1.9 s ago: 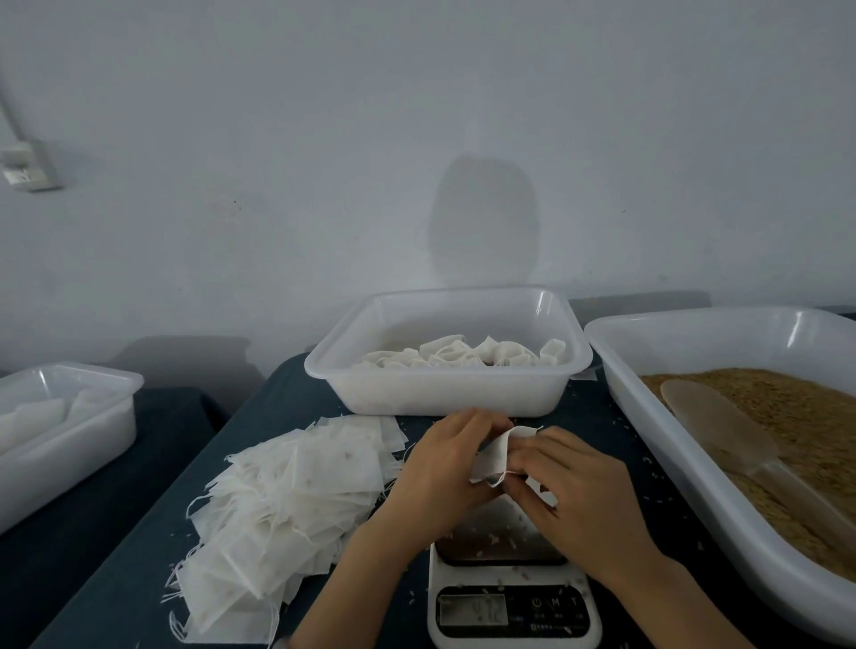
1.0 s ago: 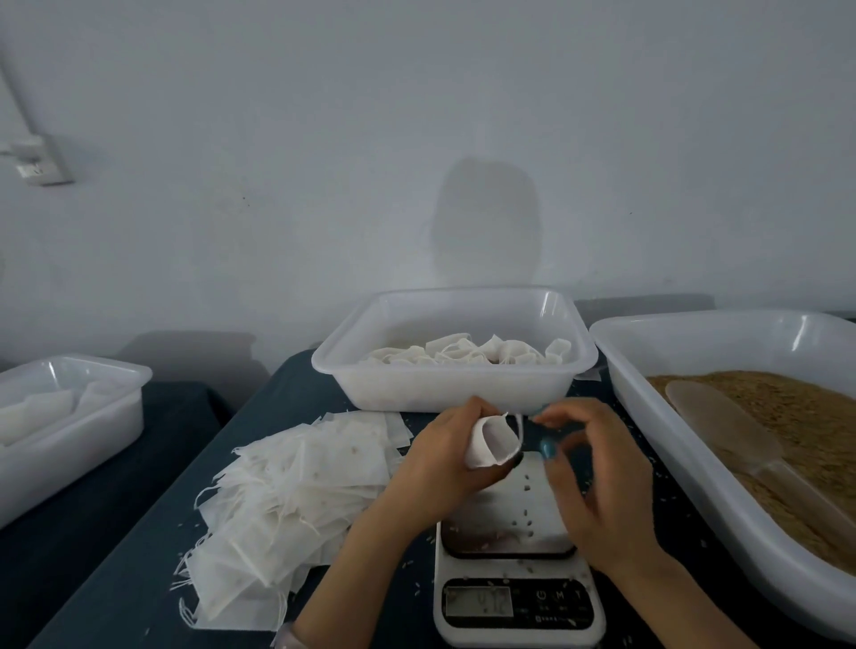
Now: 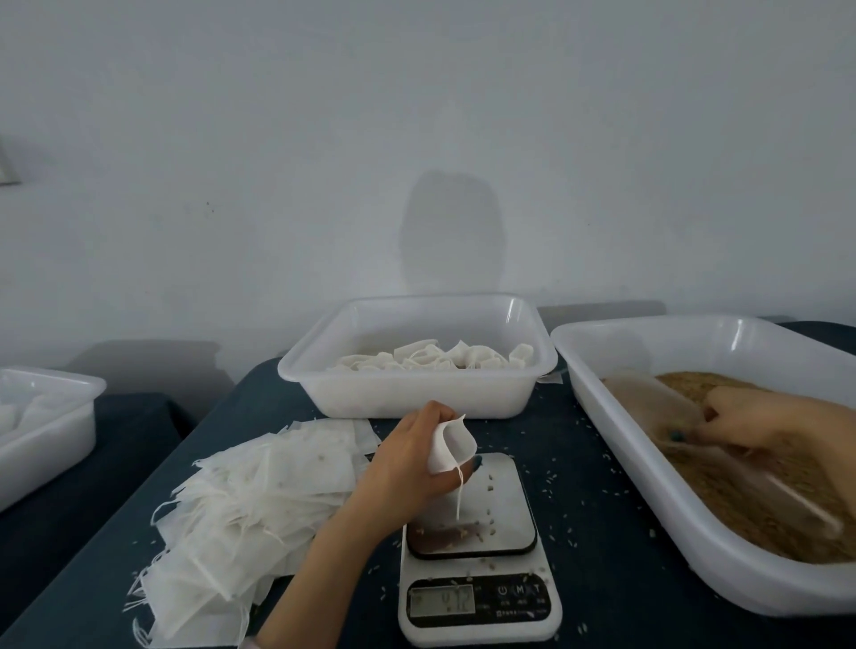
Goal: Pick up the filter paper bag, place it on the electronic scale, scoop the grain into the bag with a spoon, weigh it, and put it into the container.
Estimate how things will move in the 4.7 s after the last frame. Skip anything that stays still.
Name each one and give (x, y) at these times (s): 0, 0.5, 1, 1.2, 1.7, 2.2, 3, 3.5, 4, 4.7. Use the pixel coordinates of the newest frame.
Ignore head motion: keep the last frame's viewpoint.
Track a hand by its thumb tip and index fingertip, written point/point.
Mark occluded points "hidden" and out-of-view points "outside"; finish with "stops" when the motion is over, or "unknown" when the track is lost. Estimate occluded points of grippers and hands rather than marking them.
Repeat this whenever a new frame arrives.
white filter paper bag: (451, 447) (450, 447) (449, 445) (445, 434) (440, 430) (450, 442) (440, 434) (417, 422) (447, 445) (450, 465)
clear plastic scoop: (690, 431) (694, 445) (707, 404) (682, 380) (546, 416) (526, 409) (529, 405) (638, 356) (665, 418) (685, 441)
left hand: (475, 465)/(459, 419) (476, 466)/(460, 419) (472, 460)/(457, 420) (472, 445)/(461, 413) (464, 443)/(456, 417) (478, 457)/(463, 419) (465, 444)/(469, 428) (422, 406)/(458, 411) (430, 408)/(464, 400) (403, 407)/(407, 407)
right hand: (671, 438)/(704, 444) (696, 445)/(690, 453) (712, 398)/(717, 416) (681, 370)/(672, 381) (538, 390)/(527, 408) (504, 366)/(509, 389) (521, 370)/(524, 399) (631, 359)/(632, 372) (620, 384)/(628, 404) (533, 432)/(543, 464)

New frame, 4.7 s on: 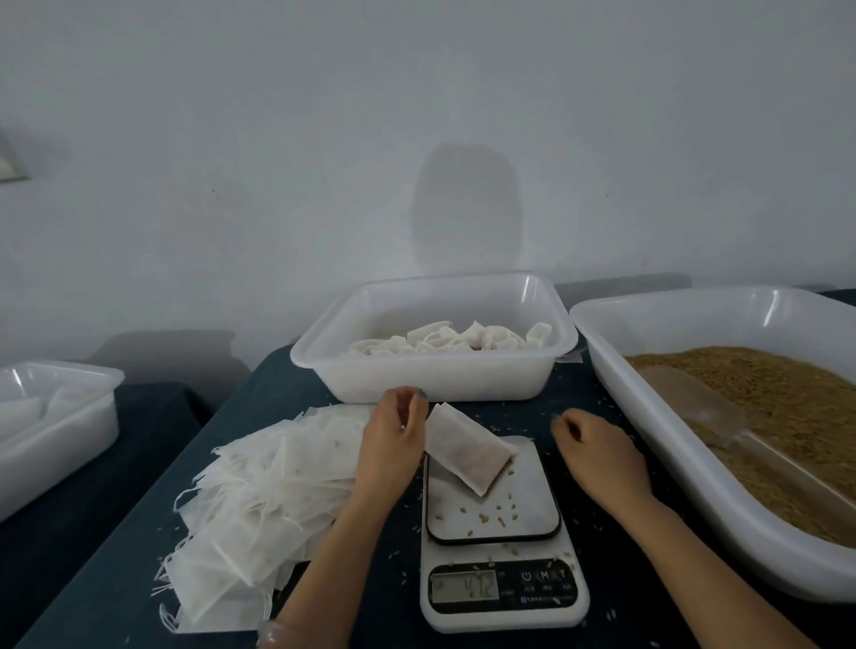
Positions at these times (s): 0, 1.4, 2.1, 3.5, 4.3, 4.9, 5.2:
white filter paper bag: (468, 448) (412, 426) (390, 300) (382, 340) stops
white filter paper bag: (328, 448) hidden hidden (339, 438) (397, 412) (493, 395) (497, 397)
left hand: (419, 391)/(423, 390) (403, 394)/(390, 378) (370, 294)/(390, 269) (351, 427)/(349, 427) (371, 410)/(393, 389) (471, 433)/(461, 385) (485, 408)/(465, 363)
right hand: (554, 413)/(565, 446) (544, 429)/(554, 455) (544, 423)/(557, 449) (542, 429)/(554, 454) (552, 418)/(561, 446) (503, 424)/(498, 430) (511, 415)/(502, 428)

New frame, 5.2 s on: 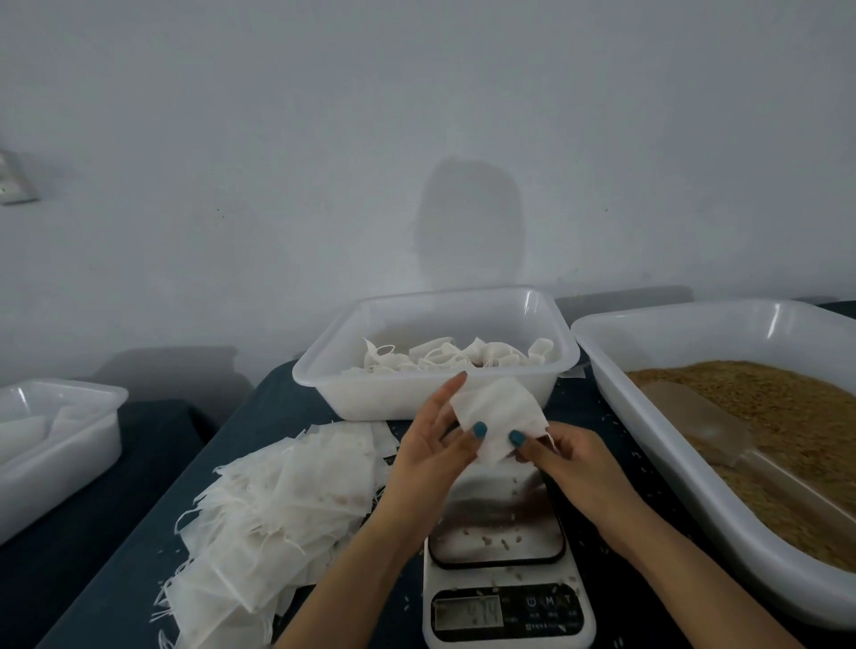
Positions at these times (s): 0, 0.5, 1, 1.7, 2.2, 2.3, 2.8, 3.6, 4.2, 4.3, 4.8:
white filter paper bag: (498, 418) (483, 445) (490, 444) (490, 449) (476, 460) (474, 458) (458, 440) (457, 441) (454, 439) (453, 440) (454, 432)
clear plastic scoop: (724, 439) (724, 439) (724, 439) (724, 439) (724, 439) (724, 439) (724, 439) (720, 439) (738, 449) (741, 450) (734, 388)
left hand: (486, 427)/(466, 380) (490, 445)/(467, 414) (489, 431)/(481, 432) (502, 444)/(478, 388) (496, 488)/(486, 438) (490, 482)/(481, 442) (471, 460)/(456, 431) (466, 457)/(450, 427) (463, 457)/(448, 428) (463, 456)/(448, 427) (472, 447)/(459, 427)
right hand: (513, 434)/(504, 447) (515, 438)/(511, 419) (520, 430)/(527, 429) (501, 450)/(505, 445) (498, 474)/(494, 475) (498, 474)/(489, 468) (534, 457)/(515, 426) (708, 454)/(738, 441) (735, 443)/(733, 418) (728, 440)/(730, 452) (752, 382)/(742, 398)

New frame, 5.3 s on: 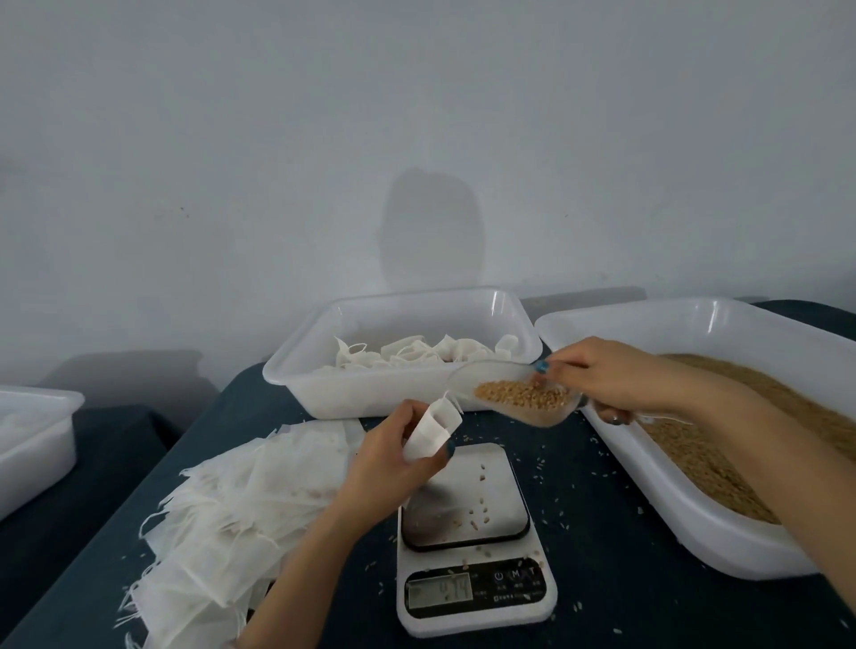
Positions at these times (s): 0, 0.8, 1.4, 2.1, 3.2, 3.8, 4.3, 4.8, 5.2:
white filter paper bag: (432, 430) (435, 443) (435, 441) (425, 424) (446, 461) (441, 462) (446, 462) (406, 446) (368, 401)
clear plastic scoop: (542, 393) (509, 405) (510, 400) (540, 395) (654, 403) (663, 422) stops
left hand: (451, 446)/(436, 421) (472, 458)/(450, 421) (466, 449)/(451, 420) (444, 422)/(447, 419) (415, 415)/(419, 405) (383, 406)/(387, 413) (421, 430)/(415, 415) (381, 417)/(379, 399) (335, 386)/(357, 369)
right hand: (539, 367)/(529, 386) (486, 369)/(500, 392) (493, 359)/(506, 379) (533, 376)/(527, 400) (602, 370)/(606, 370) (521, 426)/(525, 436) (521, 434)/(525, 438) stops

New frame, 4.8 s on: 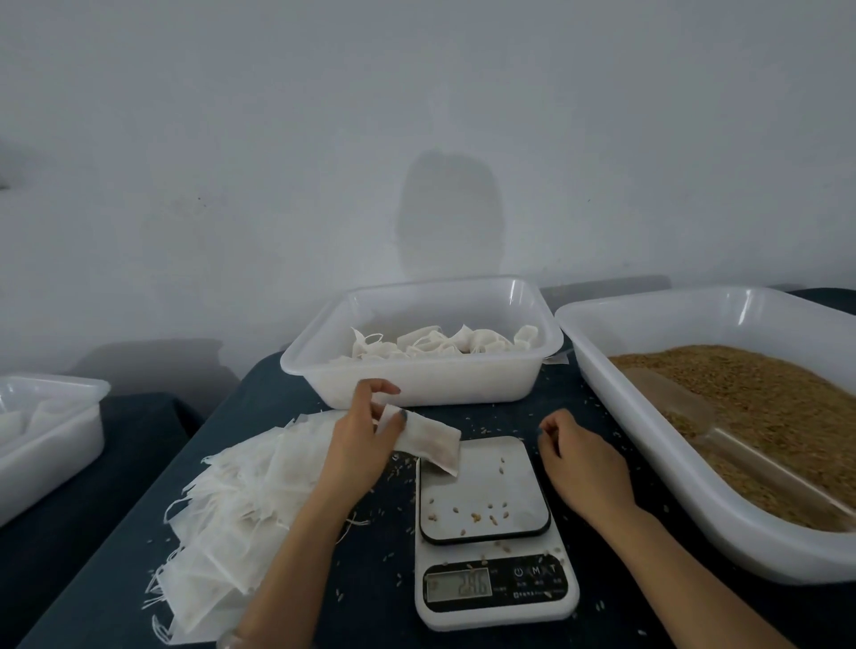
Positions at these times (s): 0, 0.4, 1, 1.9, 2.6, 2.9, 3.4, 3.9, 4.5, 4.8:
white filter paper bag: (423, 438) (384, 392) (415, 322) hidden hidden hidden hidden hidden hidden hidden
white filter paper bag: hidden hidden hidden (322, 444) (322, 444) (322, 445) (312, 436) (305, 406) (305, 404) (350, 395)
left hand: (398, 408)/(396, 390) (352, 377)/(374, 360) (417, 314)/(406, 307) (344, 422)/(294, 383) (335, 431)/(299, 429) (335, 413)/(300, 422) (327, 394)/(295, 435) (251, 375)/(268, 390) (272, 375)/(290, 403) (328, 373)/(340, 376)
right hand: (539, 429)/(542, 430) (538, 428)/(541, 426) (538, 431)/(536, 431) (539, 434)/(535, 432) (540, 433)/(536, 432) (540, 434)/(535, 431) (540, 434)/(535, 431) (541, 433)/(537, 429) (542, 433)/(538, 426) (525, 416)/(527, 412)

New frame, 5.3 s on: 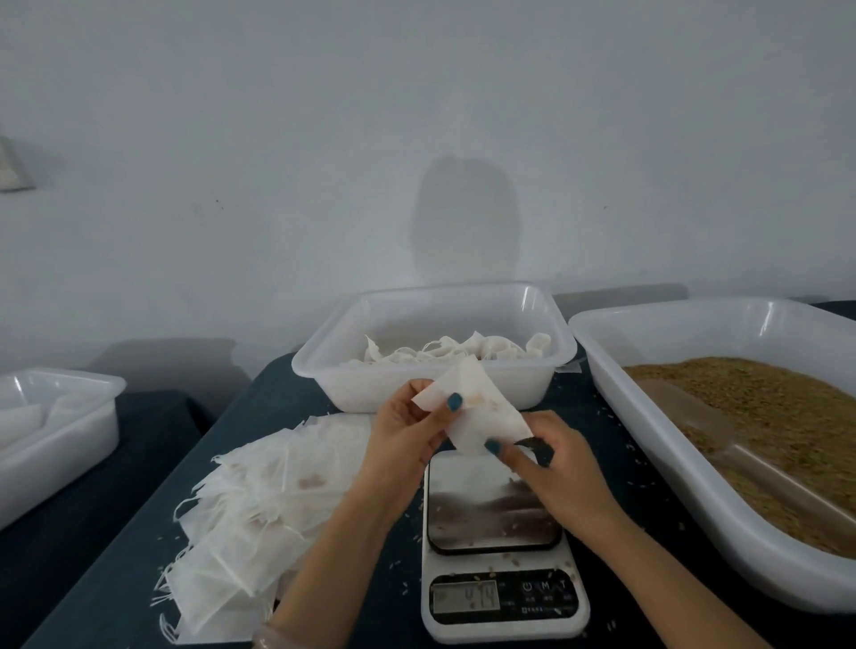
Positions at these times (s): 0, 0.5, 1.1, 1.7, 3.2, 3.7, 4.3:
white filter paper bag: (472, 408) (474, 427) (475, 427) (466, 419) (471, 427) (444, 405) (455, 418)
left hand: (456, 400)/(449, 394) (481, 422)/(469, 401) (479, 417)/(469, 414) (462, 400)/(461, 411) (472, 444)/(473, 420) (464, 408)/(454, 395) (461, 432)/(451, 416)
right hand: (492, 443)/(491, 423) (499, 438)/(500, 419) (501, 437)/(522, 408) (490, 448)/(503, 415) (498, 437)/(495, 414) (536, 364)/(530, 330) (719, 454)/(746, 443)

